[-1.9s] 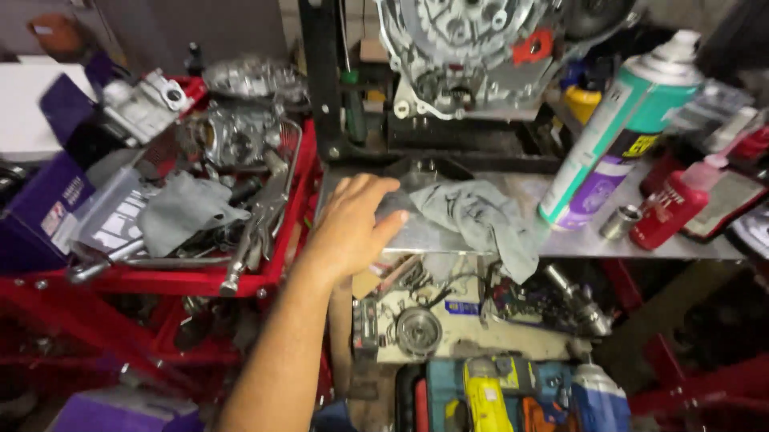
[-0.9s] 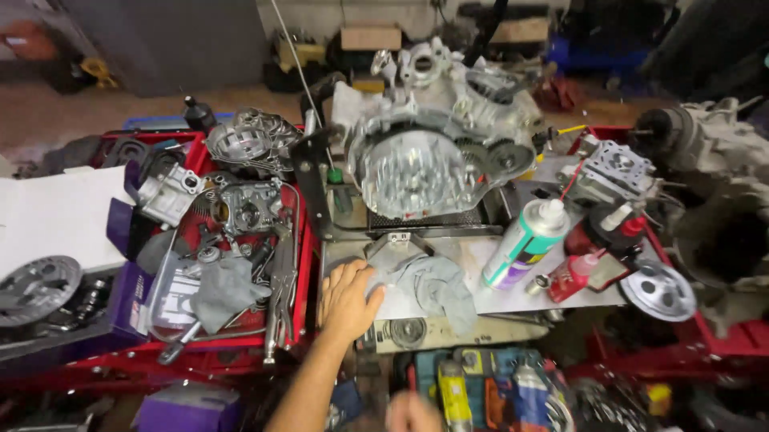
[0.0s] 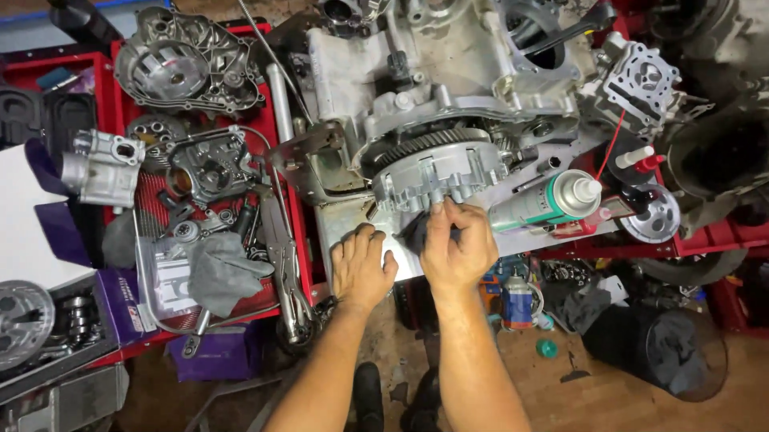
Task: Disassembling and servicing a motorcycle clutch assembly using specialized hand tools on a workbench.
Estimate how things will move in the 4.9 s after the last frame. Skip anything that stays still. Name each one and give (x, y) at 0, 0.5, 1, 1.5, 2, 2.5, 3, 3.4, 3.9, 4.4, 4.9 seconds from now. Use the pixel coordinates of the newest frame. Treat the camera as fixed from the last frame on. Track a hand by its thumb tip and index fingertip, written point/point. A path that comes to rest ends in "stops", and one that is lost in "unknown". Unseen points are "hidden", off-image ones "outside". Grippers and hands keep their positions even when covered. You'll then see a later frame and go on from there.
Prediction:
grey cloth rag: (415, 234) (415, 234) (415, 234) (429, 258) (392, 348) (390, 388) outside outside outside outside (417, 258)
left hand: (390, 254)/(382, 235) (391, 252)/(384, 234) (394, 253)/(384, 233) (402, 296)/(402, 280) (400, 325)/(404, 330) (384, 405)/(428, 373) (376, 430)/(395, 413) outside outside outside outside/(376, 414)
right hand: (442, 202)/(443, 212) (451, 235)/(457, 231) (455, 280)/(465, 257) (457, 264)/(463, 261) (405, 385)/(402, 374) (416, 331)/(408, 331) (350, 417)/(350, 409) outside outside outside (435, 252)/(439, 213)

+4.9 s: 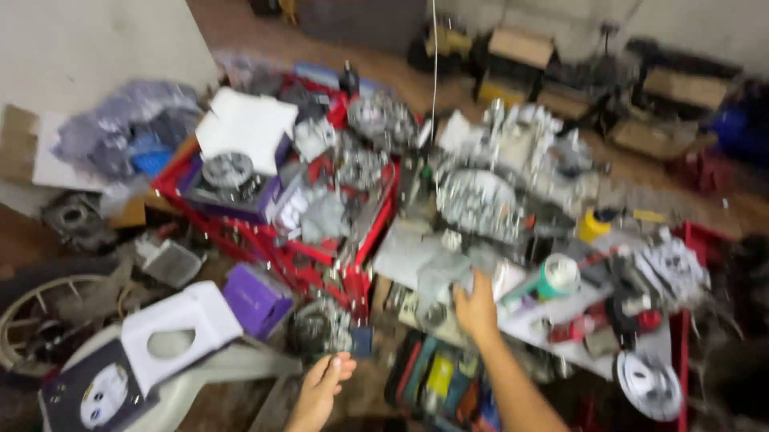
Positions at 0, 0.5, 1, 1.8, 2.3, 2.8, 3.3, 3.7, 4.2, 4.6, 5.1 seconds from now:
long magnetic pickup tool with green-black handle: (434, 90) (434, 90) (439, 41) (443, 268) (466, 312) (431, 302) (454, 308) (453, 346) (477, 359) (474, 358) (470, 315)
left hand: (338, 357)/(350, 352) (419, 85)/(420, 77) (447, 3)/(456, 15) (444, 268)/(460, 275) (466, 303)/(474, 318) (439, 288)/(441, 304) (454, 287)/(460, 301) (451, 267)/(464, 267) (445, 272)/(447, 271) (439, 270)/(446, 267) (468, 255)/(477, 264)
right hand: (456, 285)/(474, 264) (441, 328)/(450, 307) (433, 322)/(447, 309) (445, 369)/(447, 349) (451, 407)/(458, 388) (403, 395)/(422, 369) (432, 414)/(443, 396) outside outside outside (456, 419)/(467, 404)

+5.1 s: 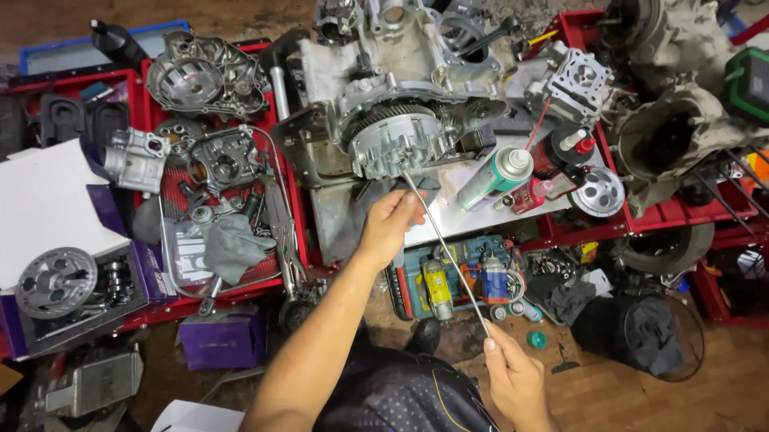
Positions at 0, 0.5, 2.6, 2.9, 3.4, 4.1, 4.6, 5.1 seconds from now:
light grey cloth rag: (236, 246) (236, 246) (236, 246) (236, 246) (236, 246) (236, 246) (236, 246) (220, 243)
long magnetic pickup tool with green-black handle: (449, 256) (430, 257) hidden (675, 266) (259, 152) (231, 181) (238, 190) (238, 190)
steel clutch push rod: hidden hidden (435, 261) (390, 249) (244, 295) (228, 341) (265, 312) (229, 318)
left hand: (412, 197)/(424, 200) (402, 188)/(412, 194) (429, 239)/(434, 250) (399, 270)/(394, 290) (261, 316)/(272, 318) (220, 344)/(229, 348) (257, 312)/(260, 308) (236, 328)/(242, 328)
right hand: (490, 346)/(489, 324) (464, 348)/(464, 320) unknown

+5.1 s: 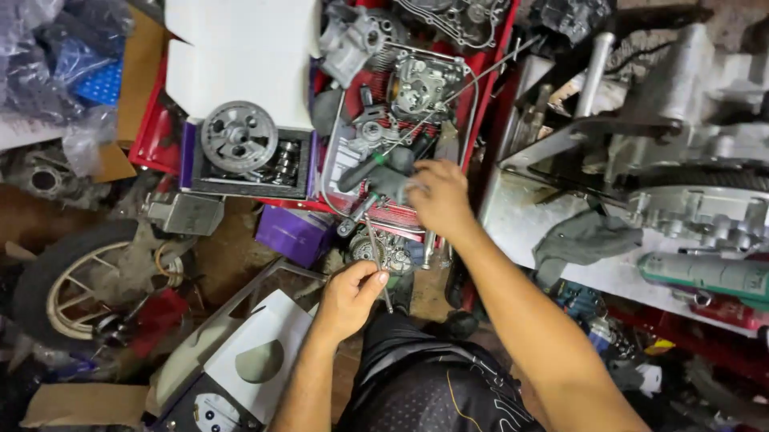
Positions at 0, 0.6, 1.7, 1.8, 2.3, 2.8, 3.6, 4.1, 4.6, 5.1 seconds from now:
light grey cloth rag: (392, 178) (481, 240) (636, 345) (637, 348) (628, 287) (623, 290) (656, 352) (625, 380) (606, 384) (553, 343)
steel clutch push rod: (379, 262) (488, 281) (632, 373) (627, 388) (595, 364) (631, 258) (671, 327) (698, 376) (747, 390) (706, 365)
left hand: (383, 276)/(385, 277) (490, 290)/(483, 292) (624, 333)/(620, 342) (620, 337)/(629, 344) (652, 304)/(658, 309) (637, 319)/(645, 323) (670, 361)/(643, 367) (661, 400)/(624, 390) (642, 401)/(612, 403) (566, 354)/(560, 332)
right hand: (413, 192)/(415, 190) (525, 226)/(524, 213) (706, 334)/(691, 322) (726, 338)/(706, 328) (730, 342)/(720, 320) (641, 328)/(614, 338) (707, 377)/(699, 358) (731, 364)/(711, 362) outside outside

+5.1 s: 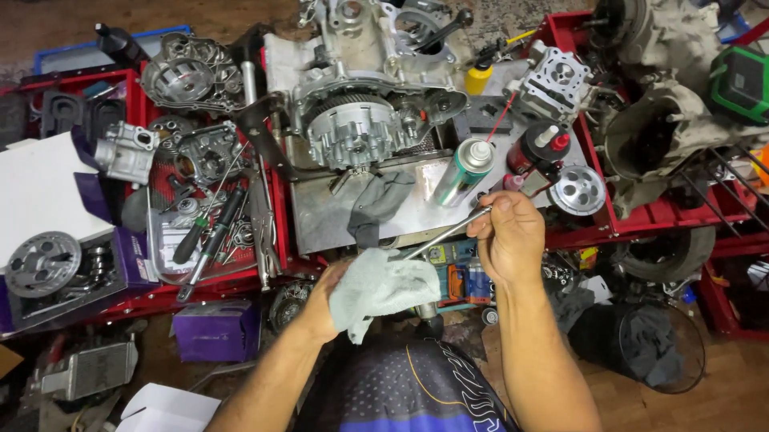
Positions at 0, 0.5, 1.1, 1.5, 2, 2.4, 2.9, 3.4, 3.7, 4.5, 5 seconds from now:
light grey cloth rag: (382, 288) (210, 236) (207, 247) stops
steel clutch push rod: (442, 235) (395, 243) (427, 243) (428, 264) (436, 256) (430, 248) (417, 237) (400, 229) (391, 234) (370, 244) (378, 242)
black oil bottle with red-edged label: (537, 180) (537, 180) (537, 180) (537, 180) (537, 180) (537, 180) (556, 190) (555, 270) (516, 293) (439, 321) (464, 305)
left hand: (361, 287)/(360, 274) (211, 253)/(188, 229) (389, 271)/(389, 246) (435, 271)/(435, 258) (399, 282)/(398, 273) (387, 277)/(394, 292) (386, 284)/(395, 299) (363, 271)/(359, 265) (354, 272)/(347, 272) (340, 287)/(327, 289) (343, 289)/(332, 290)
right hand: (505, 200)/(488, 201) (464, 217)/(453, 217) (478, 234)/(466, 232) (454, 245)/(442, 247) (484, 229)/(473, 231) (533, 201)/(550, 196) (541, 187)/(571, 178) (541, 284)/(561, 266) (514, 314)/(554, 282) (434, 339)/(488, 311) (462, 320)/(515, 299)

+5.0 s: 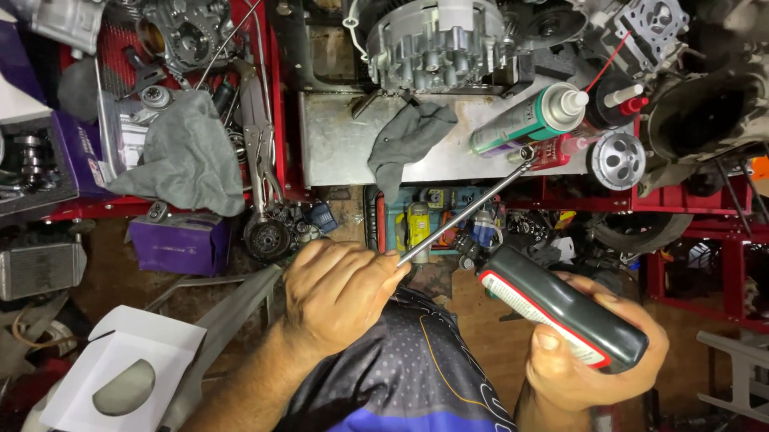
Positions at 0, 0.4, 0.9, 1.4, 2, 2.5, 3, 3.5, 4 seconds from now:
black oil bottle with red-edged label: (559, 308) (589, 295) (636, 277) (619, 280) (569, 301) (525, 325) (614, 291) (656, 271) (569, 315)
left hand: (408, 265)/(392, 264) (412, 269)/(397, 269) (409, 277)/(394, 276) (402, 278)/(388, 275) (403, 270)/(388, 266) (399, 267)/(382, 262) (397, 274)/(384, 268) stops
right hand: (552, 325)/(610, 306) (578, 312)/(644, 296) (622, 293)/(681, 282) (601, 299)/(662, 281) (555, 319)/(613, 297) (512, 347)/(568, 312) (599, 305)/(666, 292) (633, 286)/(705, 273) (549, 327)/(614, 308)

